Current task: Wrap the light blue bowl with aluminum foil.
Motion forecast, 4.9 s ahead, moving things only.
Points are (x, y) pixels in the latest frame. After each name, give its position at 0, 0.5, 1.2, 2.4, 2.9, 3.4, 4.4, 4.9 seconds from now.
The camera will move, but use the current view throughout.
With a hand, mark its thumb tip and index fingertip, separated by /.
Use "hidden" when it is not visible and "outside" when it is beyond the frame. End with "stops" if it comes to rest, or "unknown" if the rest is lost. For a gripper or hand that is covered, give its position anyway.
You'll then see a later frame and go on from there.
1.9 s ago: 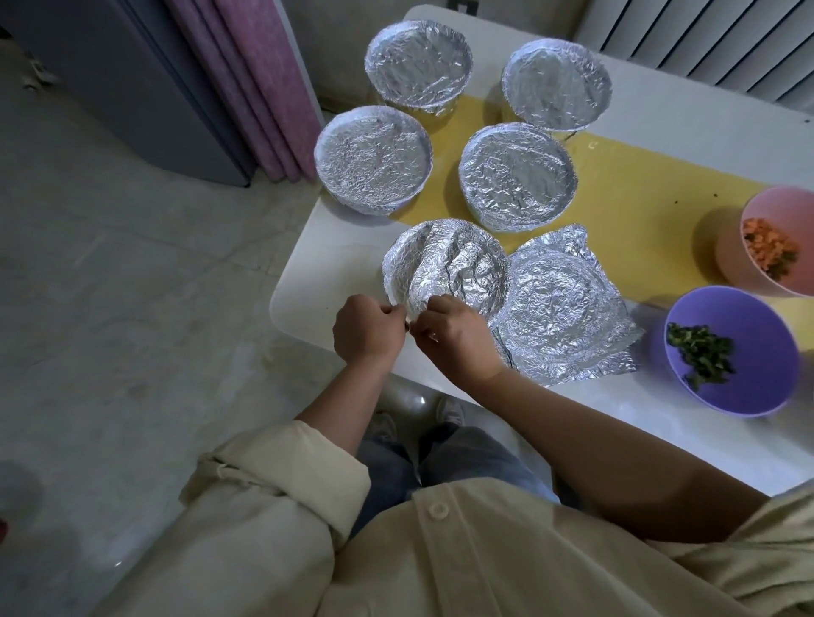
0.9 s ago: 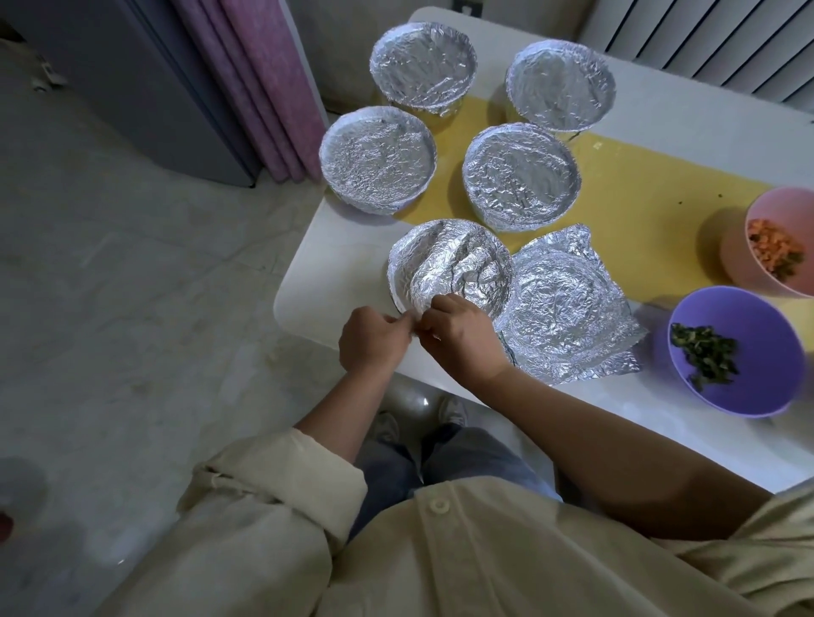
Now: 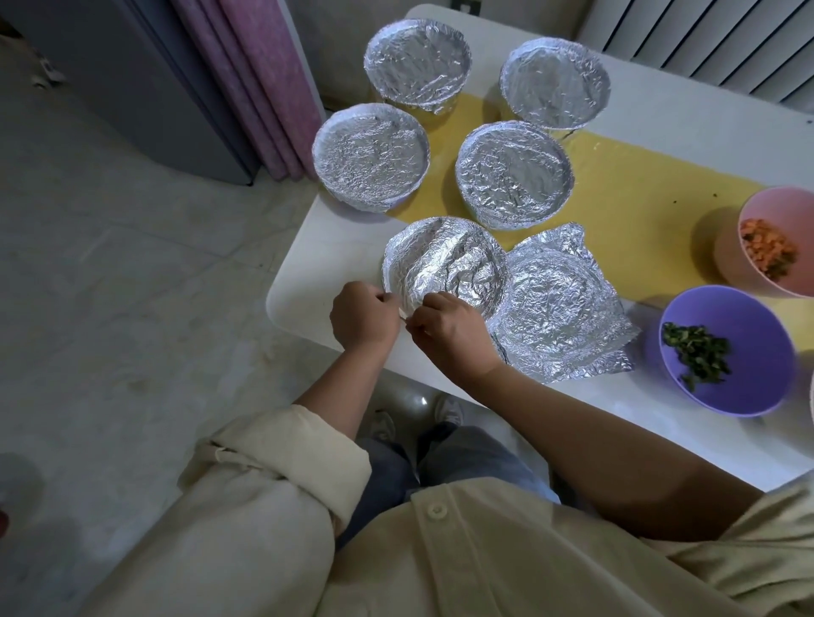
left hand: (385, 296)/(390, 314) (391, 282)/(387, 309) (406, 290)/(399, 320) (390, 301)/(392, 316) (397, 309)/(399, 328) (388, 305)/(395, 320) (389, 304)/(392, 317) (384, 298)/(389, 319)
right hand: (417, 327)/(422, 333) (419, 322)/(423, 329) (432, 319)/(438, 331) (426, 336)/(434, 335) (417, 327)/(421, 335) (425, 333)/(432, 330) (409, 333)/(420, 318) (429, 337)/(427, 338)

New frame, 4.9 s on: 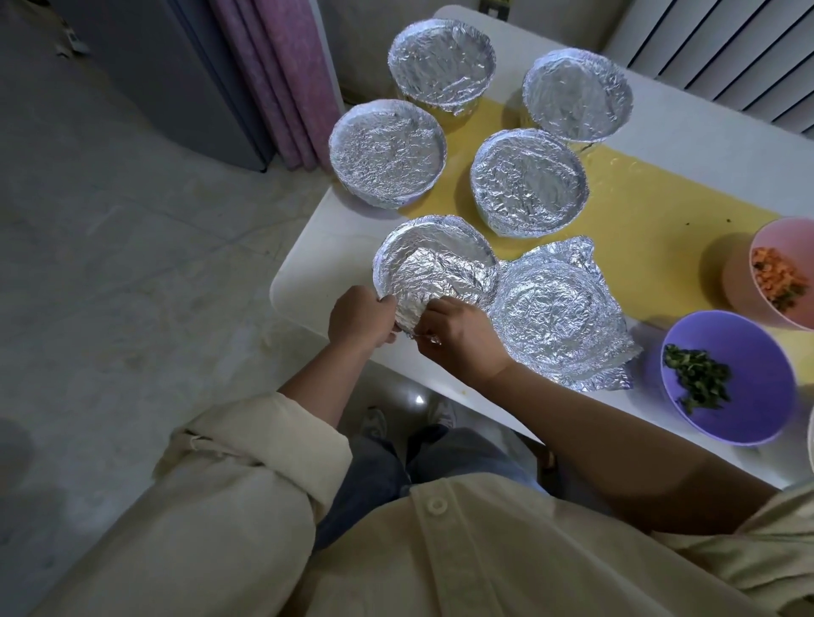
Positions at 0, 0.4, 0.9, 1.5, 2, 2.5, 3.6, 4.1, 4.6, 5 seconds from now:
foil-covered light blue bowl: (435, 271) (434, 265) (437, 262) (434, 264) (434, 262) (431, 264) (436, 257) (435, 258) (428, 259) (425, 254)
left hand: (386, 295)/(389, 316) (401, 311)/(404, 327) (396, 308)/(408, 325) (394, 298)/(392, 320) (396, 308)/(405, 332) (386, 300)/(391, 323) (398, 284)/(394, 311) (398, 302)/(398, 310) (384, 298)/(385, 302) (400, 306)/(400, 312)
right hand: (429, 338)/(426, 338) (421, 329)/(423, 331) (413, 324)/(417, 328) (419, 328)/(425, 328) (413, 320)/(425, 328) (421, 335)/(425, 314) (426, 317)/(431, 323) (421, 320)/(422, 324) (430, 320)/(436, 312) (421, 316)/(422, 320)

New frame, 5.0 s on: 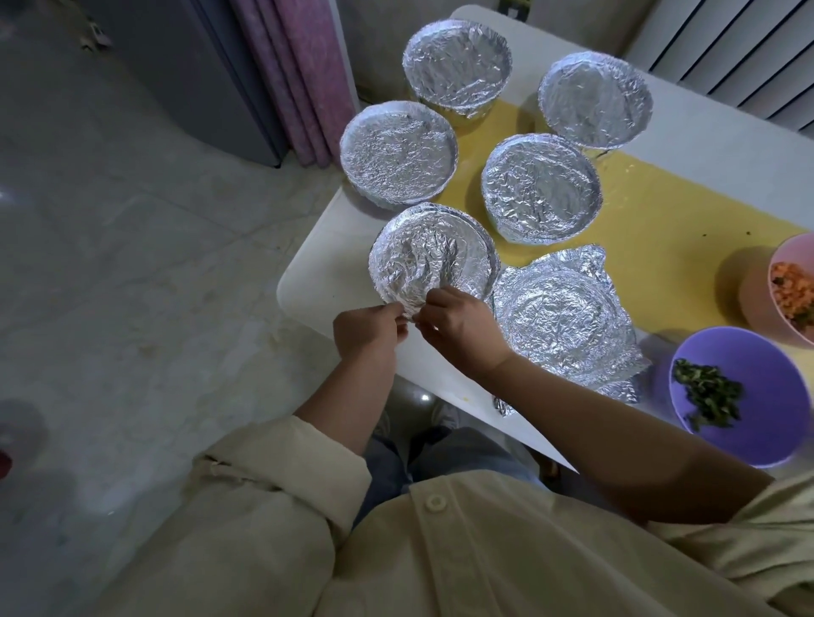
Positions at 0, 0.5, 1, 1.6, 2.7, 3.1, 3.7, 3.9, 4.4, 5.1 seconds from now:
foil-covered light blue bowl: (432, 260) (435, 257) (432, 257) (429, 258) (436, 273) (434, 272) (429, 275) (429, 274) (431, 273) (436, 285)
left hand: (405, 311)/(405, 317) (394, 296)/(399, 304) (398, 297)/(404, 314) (403, 299)/(403, 318) (398, 312)/(399, 324) (397, 315)/(407, 335) (386, 311)/(395, 331) (386, 312)/(395, 330) (399, 324)/(407, 343) (382, 279)/(370, 299)
right hand: (426, 321)/(427, 326) (425, 318)/(427, 327) (422, 330)/(416, 314) (430, 313)/(432, 325) (434, 337)/(435, 336) (428, 337)/(424, 334) (434, 336)/(433, 335) (434, 330)/(437, 339) (419, 335)/(419, 338) (495, 302)/(503, 311)

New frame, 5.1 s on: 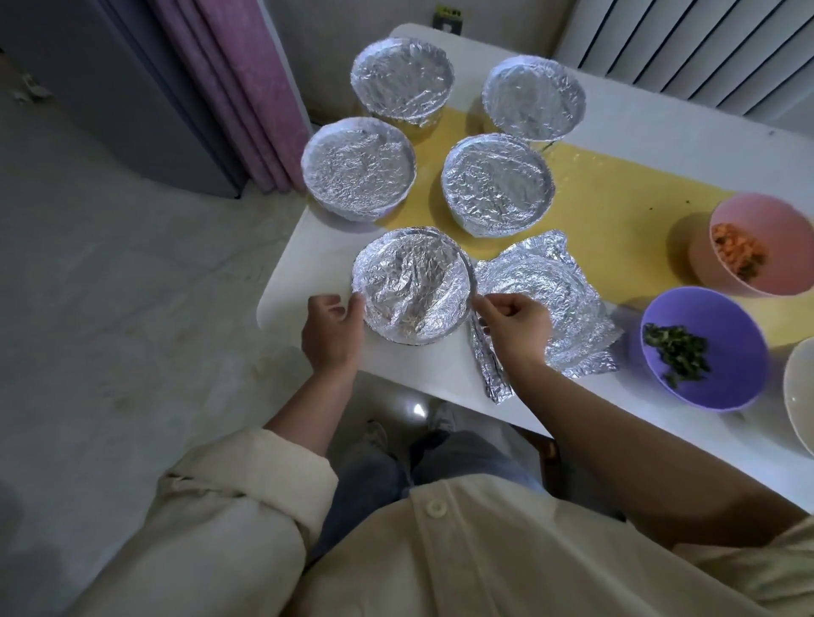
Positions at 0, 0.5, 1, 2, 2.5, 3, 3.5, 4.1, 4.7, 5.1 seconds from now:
foil-covered light blue bowl: (413, 286) (413, 288) (415, 290) (413, 300) (413, 300) (407, 294) (408, 296) (545, 248) (636, 162) (634, 155)
left hand: (361, 287)/(351, 309) (349, 296)/(355, 303) (348, 276)/(353, 290) (361, 257)/(370, 253) (363, 258)/(372, 267) (351, 270)/(359, 279) (351, 277)/(358, 292) (490, 203)/(500, 226) (604, 150)/(584, 166) (598, 169)/(589, 179)
right hand: (472, 295)/(480, 302) (476, 299)/(471, 299) (472, 285)/(474, 277) (447, 248)/(446, 266) (449, 242)/(447, 236) (467, 278)/(465, 270) (470, 292)/(461, 318) (615, 269)/(597, 285) (712, 184)/(694, 196) (704, 168)/(686, 170)

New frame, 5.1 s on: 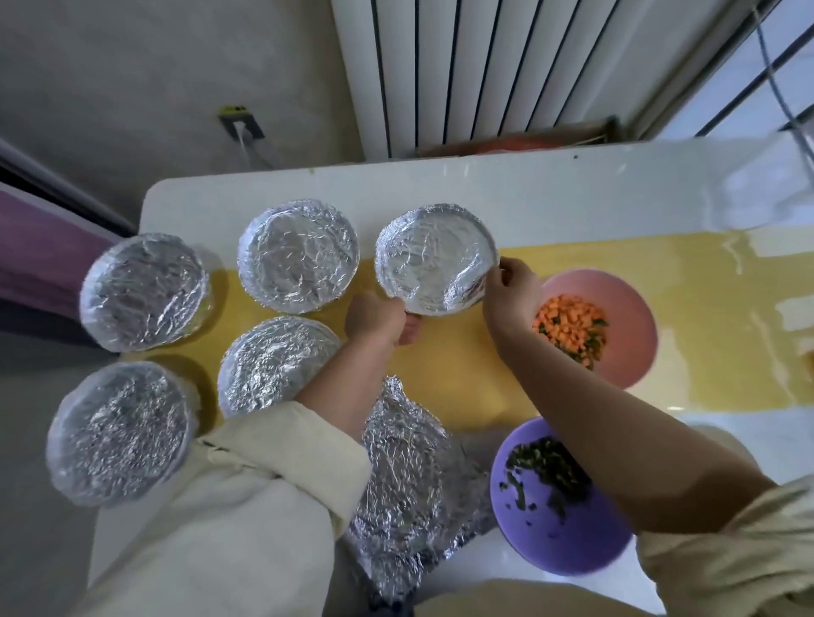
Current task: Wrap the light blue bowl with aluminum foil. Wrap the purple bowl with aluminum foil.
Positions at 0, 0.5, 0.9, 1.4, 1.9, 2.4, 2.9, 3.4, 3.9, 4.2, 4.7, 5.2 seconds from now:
foil-covered light blue bowl: (436, 260) (429, 246) stops
purple bowl of chopped greens: (562, 497) (562, 497) (562, 497) (562, 497) (562, 497) (562, 497) (562, 497) (562, 497) (562, 497) (562, 497) (562, 497) (542, 490)
crinkled aluminum foil sheet: (407, 486) (407, 486) (407, 486) (407, 486) (407, 486) (396, 489) (393, 496) (395, 496) (380, 508) (370, 543) (428, 562) (572, 458)
left hand: (397, 305)/(397, 309) (394, 291)/(402, 300) (398, 283)/(401, 295) (397, 289)/(407, 298) (402, 369)/(407, 372) (340, 478)/(327, 462) (352, 501)/(326, 462) (342, 502)/(326, 472) (298, 510)/(294, 546) (262, 549)/(257, 610) (336, 558)/(329, 613) (475, 480)/(472, 489)
right hand: (499, 268)/(487, 268) (488, 264)/(486, 257) (478, 262)/(484, 253) (437, 286)/(431, 270) (422, 384)/(415, 362) (406, 445)/(404, 413) (397, 466)/(386, 424) (388, 451)/(388, 444) (400, 453)/(421, 488) (418, 492)/(434, 537) (530, 562)/(516, 561) (675, 504)/(663, 518)

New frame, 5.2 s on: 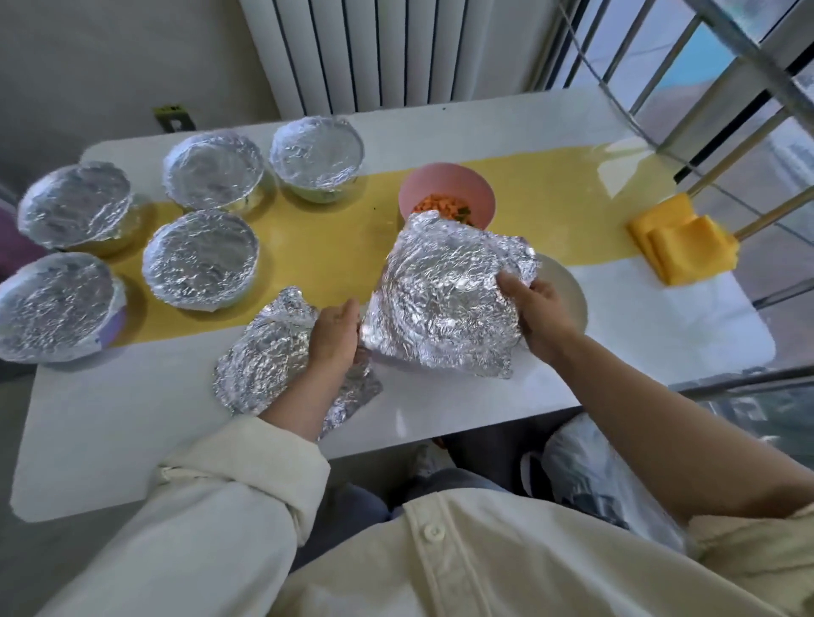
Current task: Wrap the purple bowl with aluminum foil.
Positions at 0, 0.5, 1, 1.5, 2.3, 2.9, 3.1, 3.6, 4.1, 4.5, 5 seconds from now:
purple bowl of chopped greens: (416, 307) (405, 311) (216, 351) (41, 441) hidden hidden hidden hidden hidden hidden hidden
crinkled aluminum foil sheet: (445, 295) (468, 274) (296, 331) (175, 411) (112, 434) (67, 454) (109, 440) (122, 443) (116, 433) (118, 427) (118, 425)
left hand: (357, 294)/(362, 316) (369, 330)/(377, 323) (212, 389)/(222, 390) (65, 481)/(59, 486) outside/(15, 491) (10, 450)/(2, 418) (64, 437)/(65, 407) (35, 429)/(1, 430) outside/(6, 440) outside (29, 418)/(10, 397)
right hand: (492, 271)/(493, 294) (523, 265)/(523, 272) (332, 291)/(344, 306) (203, 367)/(210, 383) (141, 384)/(163, 387) (28, 427)/(47, 371) (73, 427)/(104, 372) (104, 389)/(116, 345) (135, 345)/(150, 358) (139, 342)/(159, 353) (138, 340)/(160, 355)

